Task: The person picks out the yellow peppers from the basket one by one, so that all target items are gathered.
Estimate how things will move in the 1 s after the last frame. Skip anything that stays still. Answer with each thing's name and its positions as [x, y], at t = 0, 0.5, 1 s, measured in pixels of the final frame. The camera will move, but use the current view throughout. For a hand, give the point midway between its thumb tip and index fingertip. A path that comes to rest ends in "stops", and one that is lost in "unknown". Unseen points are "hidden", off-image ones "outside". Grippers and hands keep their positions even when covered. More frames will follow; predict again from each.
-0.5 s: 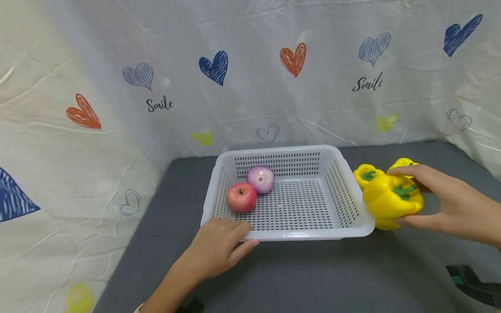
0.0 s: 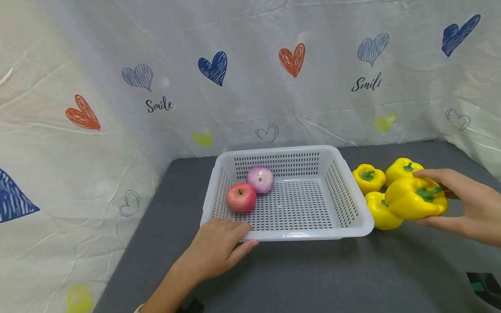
large yellow bell pepper: [416, 198] [426, 200] [433, 201]
right hand: [416, 200] [426, 201] [435, 201]

